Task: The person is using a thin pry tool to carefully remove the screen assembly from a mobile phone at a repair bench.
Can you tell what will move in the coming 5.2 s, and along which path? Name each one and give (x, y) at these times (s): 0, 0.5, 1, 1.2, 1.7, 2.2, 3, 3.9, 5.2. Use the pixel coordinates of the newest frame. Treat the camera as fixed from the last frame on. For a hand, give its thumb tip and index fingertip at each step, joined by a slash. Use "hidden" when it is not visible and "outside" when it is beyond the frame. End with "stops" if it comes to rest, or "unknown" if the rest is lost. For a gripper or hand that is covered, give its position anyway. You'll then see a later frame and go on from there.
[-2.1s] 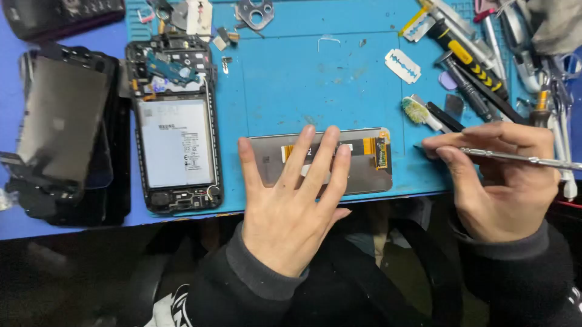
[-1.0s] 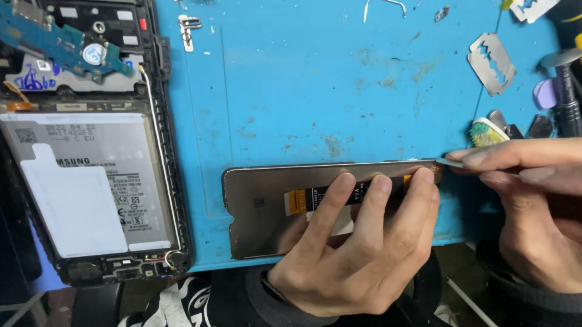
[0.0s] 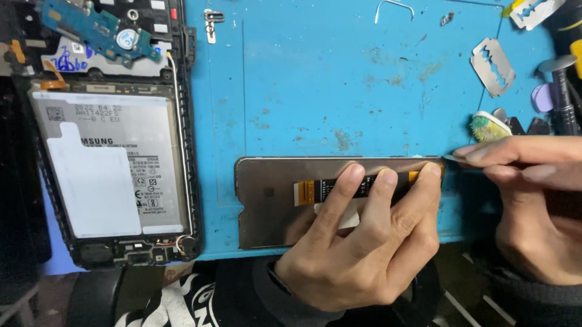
thin metal pry tool: (520, 169) (519, 170) (517, 166) (521, 168) (522, 168) (524, 167) (524, 172) (555, 156) (533, 174)
left hand: (420, 212)/(409, 200) (417, 214)/(413, 197) (419, 216)/(412, 200) (420, 214)/(406, 201) (422, 223)/(405, 199) (420, 223)/(402, 207) (414, 224)/(405, 204) (421, 211)/(414, 195) (422, 220)/(407, 197)
right hand: (507, 148)/(502, 169) (491, 148)/(487, 168) (499, 159)/(507, 173) (495, 154)/(515, 171) (497, 159)/(524, 174) (501, 156)/(521, 168) (487, 153)/(492, 168) (564, 161)/(553, 158) (496, 151)/(513, 164)

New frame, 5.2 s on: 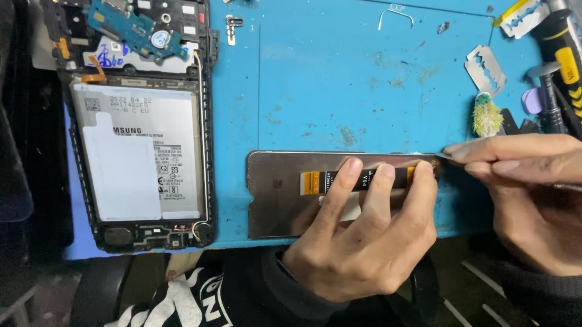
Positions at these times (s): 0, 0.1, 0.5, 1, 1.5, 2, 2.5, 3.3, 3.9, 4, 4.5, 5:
thin metal pry tool: (516, 174) (515, 177) (517, 171) (510, 172) (514, 169) (526, 162) (516, 168) (516, 168) (509, 167) stops
left hand: (415, 215)/(400, 194) (415, 216)/(399, 197) (418, 216)/(399, 201) (413, 214)/(396, 202) (419, 216)/(396, 202) (415, 213)/(400, 200) (416, 216)/(395, 205) (418, 216)/(396, 207) (420, 217)/(399, 206) (420, 215)/(396, 206) (418, 213)/(400, 201) (418, 213)/(402, 197)
right hand: (482, 153)/(497, 164) (484, 158)/(509, 169) (481, 147)/(485, 158) (478, 158)/(505, 163) (489, 155)/(512, 159) (499, 145)/(483, 155) (488, 157)/(492, 163) (484, 146)/(476, 157) (477, 155)/(494, 155) (480, 150)/(494, 164) (483, 154)/(503, 170) (479, 154)/(503, 167)

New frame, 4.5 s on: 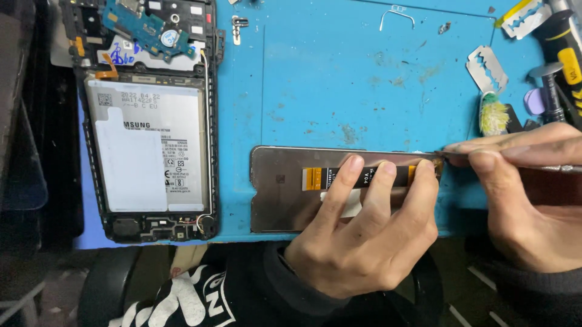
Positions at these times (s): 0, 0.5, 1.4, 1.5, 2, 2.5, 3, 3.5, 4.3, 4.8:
left hand: (419, 209)/(401, 198) (419, 209)/(403, 194) (416, 205)/(412, 185) (417, 206)/(405, 193) (415, 206)/(415, 183) (423, 209)/(408, 192) (420, 207)/(422, 185) stops
right hand: (486, 152)/(507, 168) (482, 152)/(506, 165) (481, 154)/(516, 155) (489, 156)/(508, 169) (470, 148)/(482, 158) (482, 156)/(522, 155) (478, 155)/(502, 165) (478, 156)/(505, 167) (475, 158)/(516, 157) (476, 159)/(517, 159)

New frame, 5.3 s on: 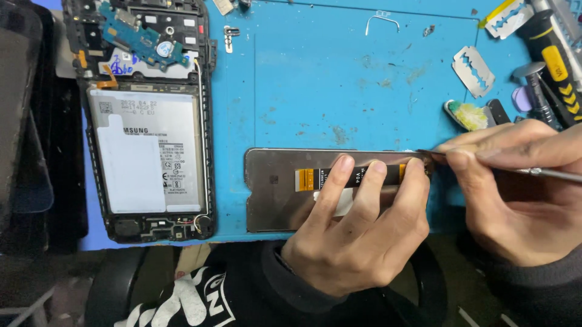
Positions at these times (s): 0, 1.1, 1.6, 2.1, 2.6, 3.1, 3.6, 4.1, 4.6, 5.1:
right hand: (460, 153)/(477, 162) (461, 151)/(498, 159) (456, 151)/(491, 162) (465, 157)/(504, 154) (462, 154)/(497, 161) (467, 156)/(501, 164) (466, 155)/(499, 166) (463, 153)/(499, 156) (457, 154)/(490, 167) (446, 149)/(480, 158)

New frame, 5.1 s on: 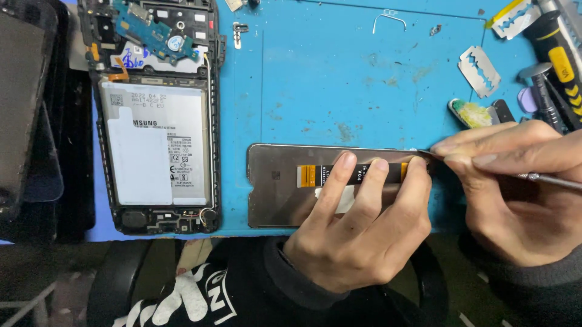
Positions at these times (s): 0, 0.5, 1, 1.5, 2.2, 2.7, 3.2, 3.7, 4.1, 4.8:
thin metal pry tool: (502, 169) (505, 172) (510, 173) (509, 175) (507, 173) (511, 165) (507, 156) (501, 156) stops
left hand: (408, 203)/(410, 183) (408, 204)/(406, 185) (413, 203)/(402, 188) (409, 203)/(400, 189) (408, 202)/(401, 187) (412, 201)/(397, 193) (413, 200)/(396, 191) (411, 204)/(403, 189) (412, 202)/(398, 189) (414, 202)/(403, 190)
right hand: (454, 151)/(489, 160) (461, 157)/(493, 171) (467, 156)/(497, 172) (466, 158)/(488, 178) (466, 157)/(496, 173) (485, 155)/(498, 166) (488, 142)/(474, 150) (473, 145)/(490, 147) (476, 146)/(500, 142) (474, 143)/(480, 144)

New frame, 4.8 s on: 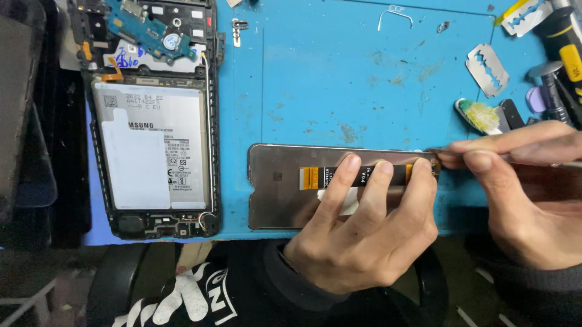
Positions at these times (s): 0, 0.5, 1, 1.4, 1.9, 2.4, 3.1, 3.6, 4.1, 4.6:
thin metal pry tool: (509, 159) (510, 160) (490, 155) (480, 154) (475, 155) (482, 152) (474, 152) (476, 153) (487, 158) (481, 154)
left hand: (419, 205)/(408, 193) (416, 199)/(417, 182) (403, 218)/(412, 186) (390, 202)/(383, 192) (388, 203)/(381, 192) (391, 203)/(382, 194) (389, 201)/(384, 189) (390, 204)/(386, 190) (397, 201)/(378, 198) (392, 206)/(383, 194)
right hand: (480, 144)/(487, 146) (486, 145)/(499, 153) (491, 144)/(479, 161) (485, 140)/(467, 155) (474, 140)/(457, 153) (484, 139)/(468, 149) (464, 137)/(453, 151) (468, 138)/(455, 152) (480, 145)/(463, 150) (472, 135)/(458, 152)

